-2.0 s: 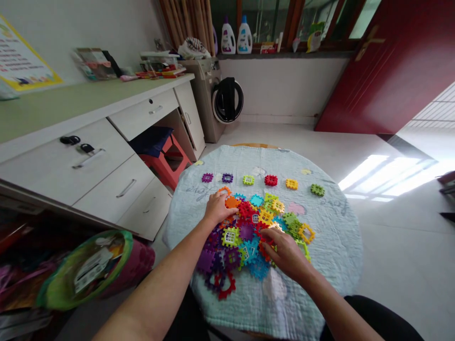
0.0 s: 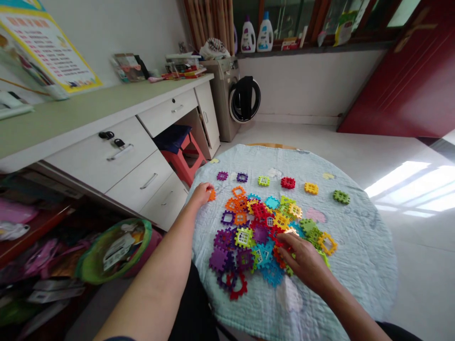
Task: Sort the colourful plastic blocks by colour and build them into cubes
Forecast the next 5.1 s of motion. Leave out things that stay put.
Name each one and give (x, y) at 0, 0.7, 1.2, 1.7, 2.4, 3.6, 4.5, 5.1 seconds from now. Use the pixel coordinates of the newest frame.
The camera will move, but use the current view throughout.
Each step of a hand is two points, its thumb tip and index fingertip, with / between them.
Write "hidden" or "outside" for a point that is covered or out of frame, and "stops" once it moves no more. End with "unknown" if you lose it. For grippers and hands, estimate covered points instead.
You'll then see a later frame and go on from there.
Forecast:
orange lattice gear tile: (232, 205) (232, 205) (242, 201) (207, 182) (210, 195) stops
left hand: (209, 192)/(213, 189) (219, 199)/(223, 187) (241, 208)/(245, 199) (203, 184)/(210, 178) (208, 203)/(215, 190) (232, 257)/(237, 225) (245, 241)/(251, 216) (250, 225)/(254, 213)
right hand: (280, 247)/(275, 241) (282, 247)/(276, 240) (282, 250)/(278, 231) (282, 249)/(277, 231) (286, 249)/(281, 231) (268, 238)/(267, 223) (266, 260)/(258, 239) (301, 237)/(296, 218)

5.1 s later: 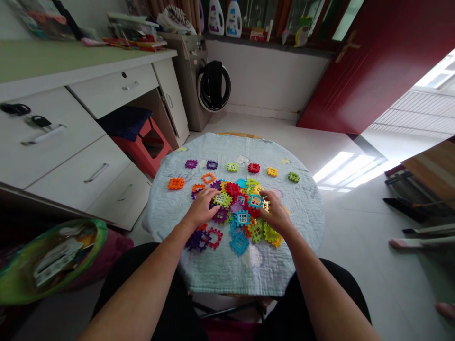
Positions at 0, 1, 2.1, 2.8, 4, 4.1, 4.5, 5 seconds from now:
light blue gear tile: (255, 202) (282, 198) (299, 197) stops
yellow gear tile: (282, 213) (282, 213) (282, 213) (265, 206) (286, 201) (286, 194) (274, 171) (272, 169)
left hand: (219, 206)/(222, 195) (221, 203)/(222, 196) (219, 203)/(221, 196) (218, 199)/(220, 195) (219, 199)/(219, 194) (218, 200)/(219, 195) (214, 196)/(215, 191) (212, 196)/(213, 191)
right hand: (262, 210)/(258, 196) (283, 205)/(280, 191) (301, 203)/(297, 190) (262, 213)/(262, 204) (282, 208)/(284, 199) (283, 199)/(284, 193) (275, 177)/(275, 166) (271, 176)/(270, 167)

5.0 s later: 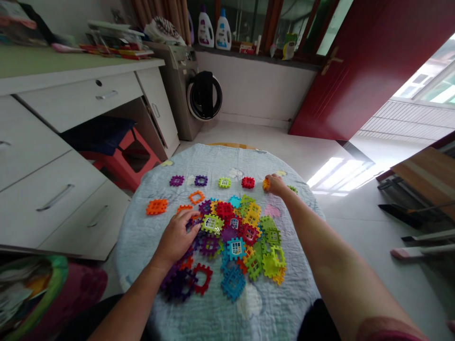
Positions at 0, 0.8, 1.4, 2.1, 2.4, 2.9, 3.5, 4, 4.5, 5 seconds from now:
lime green open gear tile: (277, 257) (277, 257) (275, 256) (272, 269) (275, 259) (251, 247) (257, 239) (229, 255) (235, 251) (234, 251)
lime green solid gear tile: hidden hidden hidden hidden hidden (244, 250) (238, 246) (225, 256) (234, 254) (233, 253)
left hand: (199, 223)/(201, 216) (209, 233)/(211, 211) (208, 230)/(211, 216) (231, 250)/(238, 244) (238, 263)/(247, 258) (243, 255)/(242, 247) (241, 250)/(239, 242) (242, 259)/(242, 243) (229, 245)/(237, 245) (230, 241)/(241, 242)
right hand: (267, 191)/(265, 180) (279, 236)/(269, 220) (271, 258)/(278, 244) (270, 279)/(273, 263) (281, 266)/(275, 258) (250, 245)/(252, 239) (255, 232)/(250, 229) (232, 258)/(225, 242) (233, 268)/(229, 236) (234, 265)/(230, 237)

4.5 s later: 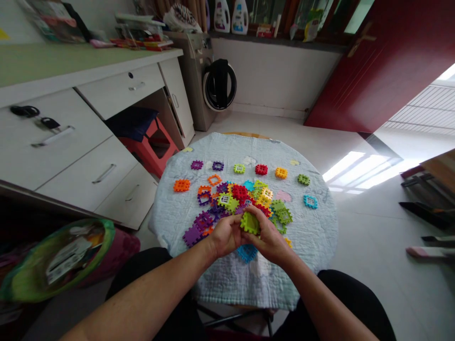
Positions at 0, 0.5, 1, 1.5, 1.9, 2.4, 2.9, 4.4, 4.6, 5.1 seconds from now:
lime green open gear tile: (250, 223) (249, 222) (244, 216) (239, 168) stops
lime green solid gear tile: (249, 224) (248, 224) (243, 218) (239, 170) (237, 170) hidden hidden hidden hidden hidden
red gear tile: (261, 213) (261, 213) (261, 213) (261, 213) (261, 213) (261, 213) (261, 213) (254, 209) (263, 200) (249, 206)
left hand: (245, 217)/(251, 218) (245, 214)/(256, 215) (243, 210)/(254, 211) (210, 185)/(213, 182) (208, 183)/(210, 179) (210, 184)/(210, 179) (218, 203)/(220, 190) (221, 200)/(227, 191) (223, 200)/(230, 191) (253, 223)/(250, 197)
right hand: (248, 235)/(245, 210) (249, 233)/(245, 211) (244, 230)/(239, 209) (241, 173)/(242, 165) (238, 174)/(238, 165) (263, 179)/(263, 169) (261, 242)/(258, 237) (261, 210)/(255, 209) (267, 204)/(264, 199) (257, 209)/(257, 202)

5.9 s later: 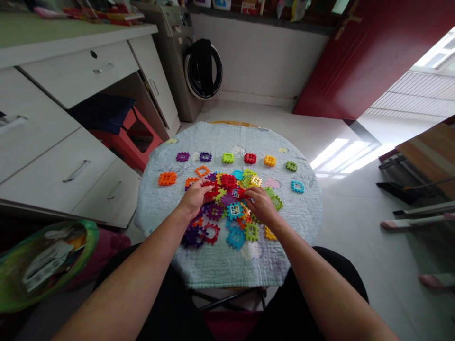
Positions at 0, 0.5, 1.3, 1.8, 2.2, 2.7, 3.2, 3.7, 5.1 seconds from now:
red gear tile: (211, 191) (224, 192) (231, 198) (245, 168) (249, 157) (249, 156) hidden hidden hidden
red gear tile: (242, 193) (245, 190) (232, 195) (246, 166) (249, 155) stops
solid purple gear tile: hidden hidden hidden hidden hidden hidden hidden (229, 200) (208, 181)
left hand: (214, 188)/(211, 184) (221, 201)/(225, 185) (230, 194)/(232, 191) (223, 185)/(221, 182) (207, 177)/(206, 174) (207, 178)/(205, 173) (204, 175)/(202, 172) (211, 192)/(216, 186) (211, 188)/(216, 181)
right hand: (244, 199)/(241, 198) (250, 189)/(252, 183) (229, 205)/(233, 187) (244, 174)/(246, 161) (252, 161)/(251, 154) (249, 161)/(248, 151) (228, 186)/(227, 178) (261, 186)/(259, 180) (242, 200)/(239, 190)

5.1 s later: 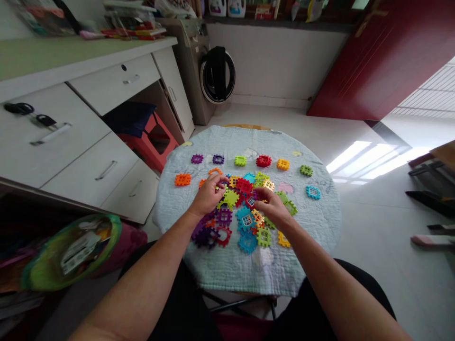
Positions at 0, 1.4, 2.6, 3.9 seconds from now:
solid purple gear tile: (222, 184) (242, 201) (246, 206) (243, 205)
left hand: (224, 191)/(229, 184) (232, 203)/(236, 205) (249, 222)/(248, 195) (243, 217)/(249, 196)
right hand: (255, 204)/(252, 194) (244, 211)/(246, 196) (247, 215)/(241, 199) (244, 208)/(246, 200)

